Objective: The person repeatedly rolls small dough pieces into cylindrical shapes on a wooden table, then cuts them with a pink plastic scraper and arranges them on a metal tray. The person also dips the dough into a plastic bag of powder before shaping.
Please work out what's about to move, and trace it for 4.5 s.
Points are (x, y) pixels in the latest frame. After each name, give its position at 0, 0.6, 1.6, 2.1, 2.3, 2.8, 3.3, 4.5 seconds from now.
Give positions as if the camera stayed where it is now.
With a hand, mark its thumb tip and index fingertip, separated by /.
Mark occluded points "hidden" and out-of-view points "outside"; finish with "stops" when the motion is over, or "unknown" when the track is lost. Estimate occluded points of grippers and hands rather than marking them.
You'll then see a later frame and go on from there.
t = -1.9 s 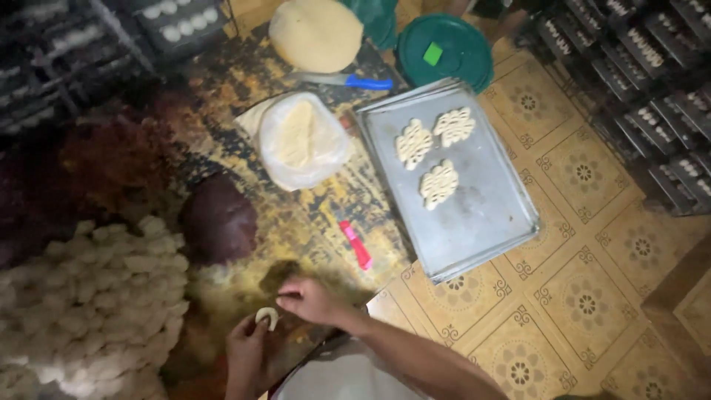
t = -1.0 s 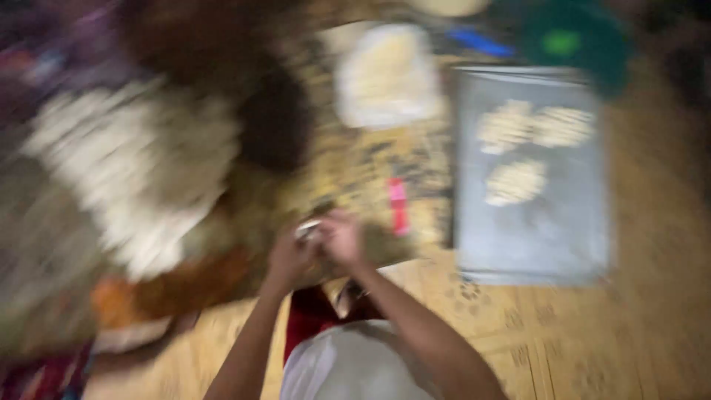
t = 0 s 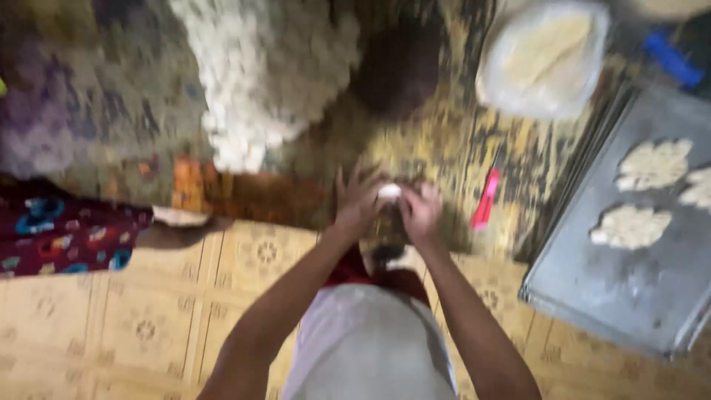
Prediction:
small white dough piece: (389, 192) (387, 204) (376, 160) stops
small white dough piece: hidden hidden (333, 190) (378, 194) (383, 195) (385, 197) (383, 199) (398, 175)
left hand: (389, 205)/(388, 185) (388, 214)/(389, 204) (330, 190)/(327, 179) (382, 200)/(379, 190) (387, 202)/(381, 192) (379, 213)/(381, 189) (378, 212)/(379, 199) (276, 175)/(266, 157)
right hand: (401, 207)/(402, 200) (392, 216)/(390, 202) (387, 113)/(393, 108) (385, 207)/(383, 189) (383, 218)/(388, 202) (388, 210)/(390, 205) (387, 213)/(385, 200) (394, 177)/(397, 171)

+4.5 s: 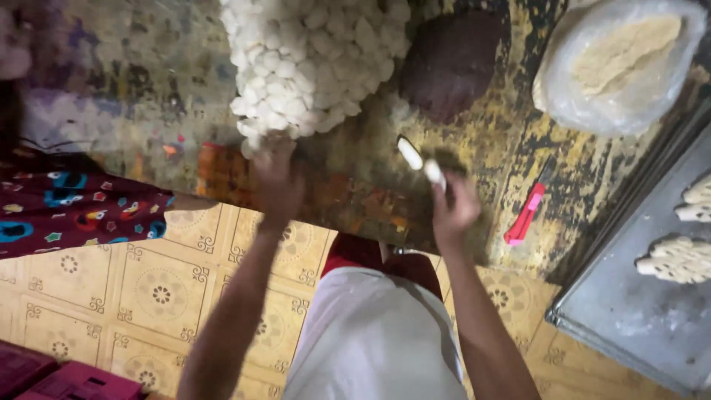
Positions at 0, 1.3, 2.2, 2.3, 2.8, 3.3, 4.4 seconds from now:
small white dough piece: (434, 173) (429, 157) stops
small white dough piece: hidden (325, 179) (412, 196) (411, 196) (411, 199) (407, 217) (405, 164)
small white dough piece: hidden hidden (342, 180) (342, 180) (342, 180) (342, 180) (343, 157)
left hand: (302, 161)/(293, 143) (331, 187)/(328, 177) (407, 202)/(410, 193) (408, 208)/(413, 198) (404, 208)/(408, 192) (404, 216)/(406, 199) (347, 168)/(334, 144)
right hand: (432, 179)/(437, 173) (342, 173)/(341, 157) (431, 216)/(425, 207) (425, 203)/(423, 193) (412, 210)/(419, 205) (415, 219)/(418, 211) (408, 174)/(412, 167)

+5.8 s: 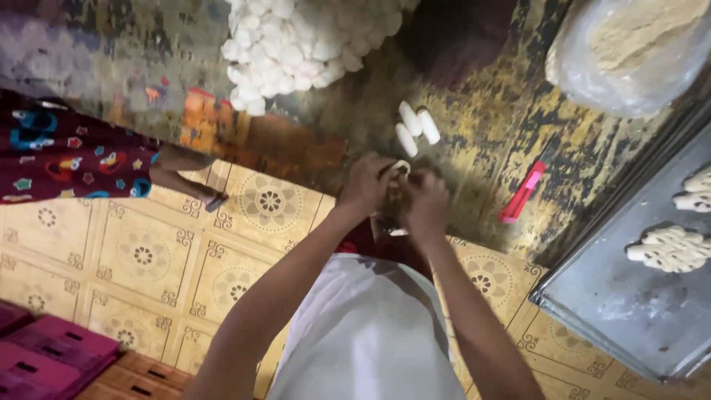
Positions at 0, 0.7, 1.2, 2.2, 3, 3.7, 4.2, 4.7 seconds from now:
small white dough piece: (400, 168) (402, 174) (398, 187) hidden (425, 148) stops
small white dough piece: hidden hidden hidden hidden (377, 68) (390, 163) (404, 176) (402, 184)
left hand: (396, 170)/(397, 162) (395, 180)/(398, 163) (394, 188)/(395, 162) (393, 187)/(396, 176) (373, 67)/(372, 71) (393, 168)/(393, 155) (410, 191)/(412, 174) (401, 195)/(402, 163)
right hand: (403, 195)/(402, 180) (401, 183)/(408, 176) (406, 189)/(409, 183) (397, 196)/(399, 181) (460, 117)/(461, 117) (448, 112)/(451, 107) (407, 201)/(410, 187) (410, 186)/(412, 180)

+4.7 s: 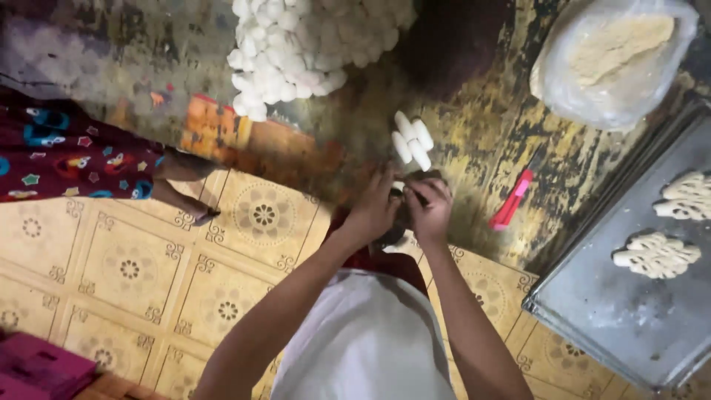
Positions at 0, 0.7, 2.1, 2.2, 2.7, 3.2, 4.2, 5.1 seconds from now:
small white dough piece: (398, 187) (406, 185) (399, 198) (395, 197) (399, 160) stops
small white dough piece: hidden hidden hidden hidden hidden (358, 117) (386, 181) (387, 182)
left hand: (396, 197)/(398, 165) (402, 192)/(401, 172) (397, 205)/(400, 192) (395, 204)/(397, 190) (342, 123)/(342, 111) (362, 114)/(355, 99) (393, 194)/(393, 179) (386, 200)/(389, 181)
right hand: (406, 189)/(407, 183) (406, 194)/(412, 188) (405, 207)/(410, 193) (399, 207)/(401, 195) (400, 173)/(407, 167) (461, 79)/(473, 62) (391, 213)/(390, 192) (389, 195)/(394, 180)

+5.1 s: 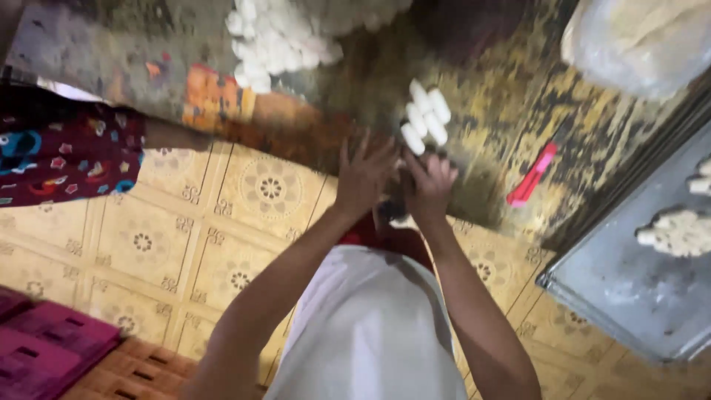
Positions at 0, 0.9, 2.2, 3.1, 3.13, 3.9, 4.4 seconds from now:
pink cutter: (532, 174) (532, 174) (547, 166) hidden hidden hidden hidden
left hand: (398, 184)/(400, 164) (401, 180)/(402, 157) (452, 142)/(454, 111) (438, 140)/(450, 115) (437, 142)/(450, 118) (433, 143)/(442, 117) (429, 137)/(439, 115)
right hand: (401, 178)/(405, 163) (411, 188)/(415, 180) (544, 173)/(545, 174) (434, 173)/(447, 139) (433, 170)/(447, 135) (424, 193)/(432, 158) (420, 170)/(434, 135)

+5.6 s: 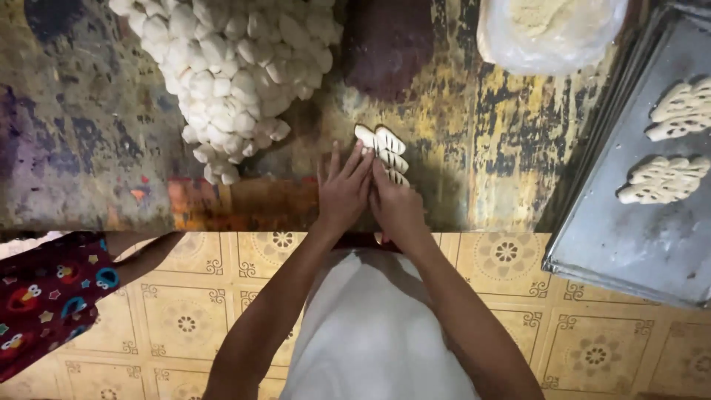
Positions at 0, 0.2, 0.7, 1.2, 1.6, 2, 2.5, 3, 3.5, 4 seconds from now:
leaf-shaped cluster of dough rolls: (383, 156) (383, 156) (383, 156) (383, 156) (407, 182) (493, 95) outside (625, 34) outside outside
left hand: (371, 173)/(373, 152) (370, 171)/(371, 151) (367, 172)/(368, 151) (376, 194)/(382, 125) (423, 189)/(418, 136) (523, 44)/(540, 47) (568, 10)/outside outside outside outside
right hand: (375, 203)/(375, 165) (373, 238)/(373, 198) (371, 214)/(371, 175) (429, 205)/(456, 167) (405, 205)/(430, 164) (535, 132)/(580, 115) (534, 210)/(546, 198) (615, 226)/(634, 207) outside outside

